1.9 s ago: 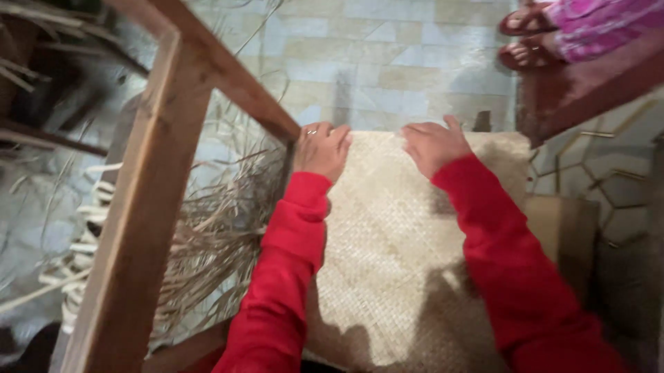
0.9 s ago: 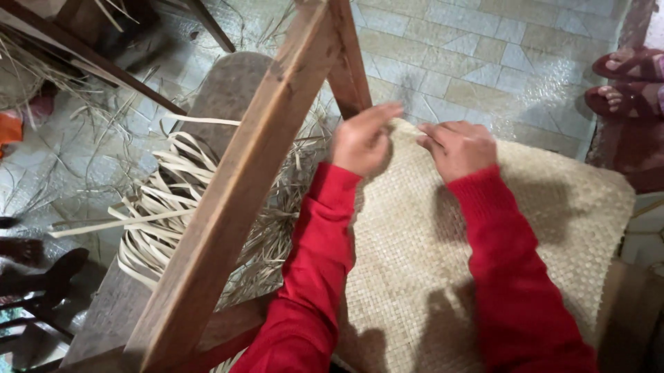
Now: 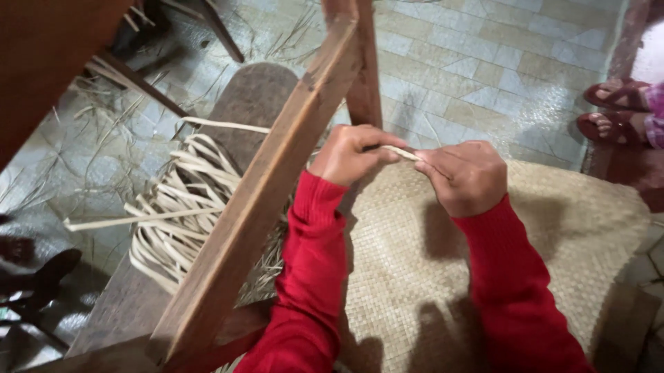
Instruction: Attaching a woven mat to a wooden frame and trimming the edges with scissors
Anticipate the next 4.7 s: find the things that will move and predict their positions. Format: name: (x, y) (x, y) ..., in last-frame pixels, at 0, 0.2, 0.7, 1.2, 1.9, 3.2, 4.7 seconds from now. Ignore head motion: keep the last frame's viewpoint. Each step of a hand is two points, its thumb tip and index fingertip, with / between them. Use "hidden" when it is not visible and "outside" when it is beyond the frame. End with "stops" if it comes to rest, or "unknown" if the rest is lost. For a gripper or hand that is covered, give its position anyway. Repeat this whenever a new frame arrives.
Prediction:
woven straw mat: (456, 275) (460, 281) (468, 285) (477, 293) (461, 294) (466, 276) (433, 289)
left hand: (402, 158)/(405, 146) (400, 156)/(402, 149) (420, 167)/(428, 166) (443, 180)/(441, 170) (453, 184)/(457, 179) (433, 163)/(420, 145) (442, 179)/(433, 160)
right hand: (416, 163)/(417, 159) (417, 161)/(424, 160) (439, 179)/(441, 163) (479, 202)/(484, 158) (543, 219)/(542, 203) (502, 192)/(508, 168) (528, 190)/(533, 188)

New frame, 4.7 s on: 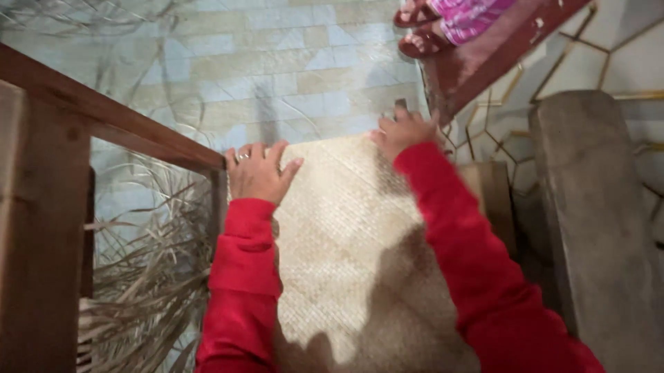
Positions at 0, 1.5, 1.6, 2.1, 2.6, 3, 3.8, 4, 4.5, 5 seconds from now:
woven straw mat: (348, 259) (377, 271) (374, 271) (363, 278) (364, 282) (361, 296) (363, 281) (359, 304) (364, 296) (370, 288)
left hand: (298, 162)/(284, 148) outside/(374, 330) outside/(372, 328) outside/(372, 359) outside/(281, 370) outside/(236, 369) (259, 370)/(251, 356) outside outside outside
right hand: (375, 131)/(381, 126) outside/(421, 338) outside/(432, 340) outside/(384, 360) outside/(363, 347) outside outside outside outside outside

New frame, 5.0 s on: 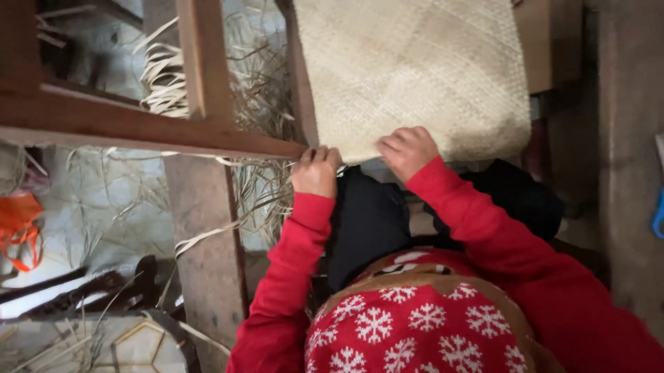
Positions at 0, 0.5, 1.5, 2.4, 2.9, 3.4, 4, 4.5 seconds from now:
woven straw mat: (412, 57) (410, 56) (421, 59) (426, 59) (414, 55) (408, 59) (398, 54) (402, 55)
left hand: (333, 157)/(334, 154) (365, 146)/(367, 137) (437, 153)/(444, 130) (441, 142)/(446, 130) (434, 138)/(439, 126) (430, 147)/(435, 132) (413, 153)/(436, 131) (357, 164)/(363, 123)
right hand: (377, 154)/(377, 147) (406, 151)/(405, 139) (471, 137)/(463, 130) (545, 117)/(542, 118) (487, 149)/(500, 115) (490, 155)/(514, 99) (482, 126)/(493, 103) (450, 105)/(461, 75)

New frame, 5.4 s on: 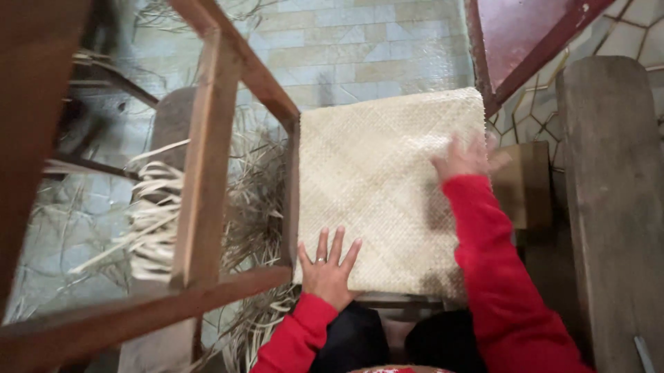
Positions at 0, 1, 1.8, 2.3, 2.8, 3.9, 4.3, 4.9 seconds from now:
woven straw mat: (386, 195) (391, 190) (386, 187) (387, 185) (387, 192) (395, 191) (402, 192) (392, 184)
left hand: (361, 296)/(360, 240) (404, 141)/(386, 118) (378, 130)/(357, 112) (377, 129)/(357, 111) (378, 130)/(357, 110) (347, 124)/(331, 107) (355, 127)/(342, 105) (321, 121)/(318, 102)
right hand: (432, 154)/(456, 133) (492, 70)/(502, 61) (467, 88)/(466, 79) (517, 66)/(515, 68) (467, 95)/(468, 87) (414, 121)/(408, 92) (388, 111)/(388, 102) (392, 112)/(386, 104)

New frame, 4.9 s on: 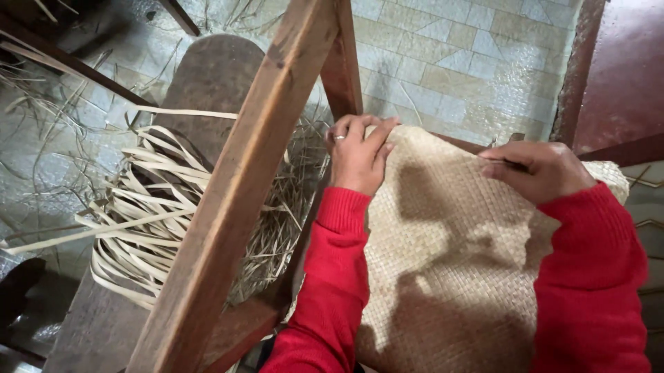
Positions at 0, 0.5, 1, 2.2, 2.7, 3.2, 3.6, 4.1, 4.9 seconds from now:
woven straw mat: (451, 264) (460, 272) (451, 257) (468, 260) (463, 255) stops
left hand: (388, 145)/(395, 122) (411, 155)/(410, 152) (386, 142)/(357, 102) (382, 136)/(365, 110) (380, 135)/(360, 107) stops
right hand: (487, 172)/(480, 157) (424, 170)/(428, 157) (442, 155)/(448, 148) (558, 98)/(639, 54) (414, 138)/(420, 148) (471, 89)/(477, 85) (412, 141)/(423, 148) (419, 146)/(425, 146) (409, 145)/(422, 150)

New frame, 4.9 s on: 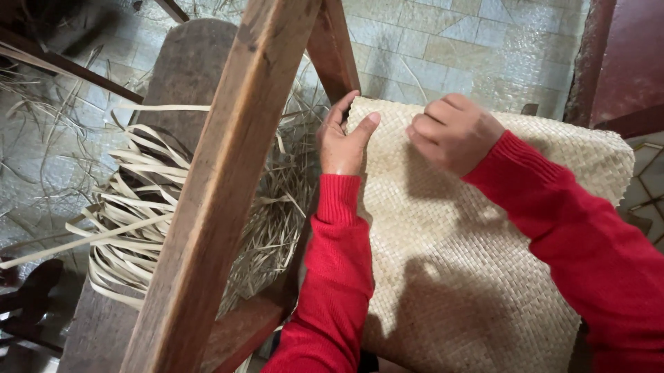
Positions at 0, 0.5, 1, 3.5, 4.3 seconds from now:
woven straw mat: (469, 240) (469, 240) (440, 233) (463, 242) (475, 258)
blue-handled scissors: hidden hidden hidden outside (497, 250)
left hand: (376, 115)/(354, 92) (376, 118)/(358, 92) (361, 125)/(352, 122) (367, 129)/(354, 131) (381, 138)/(375, 130)
right hand: (407, 128)/(422, 132) (475, 47)/(470, 74) (485, 130)/(477, 123) outside (513, 274)/(508, 237)

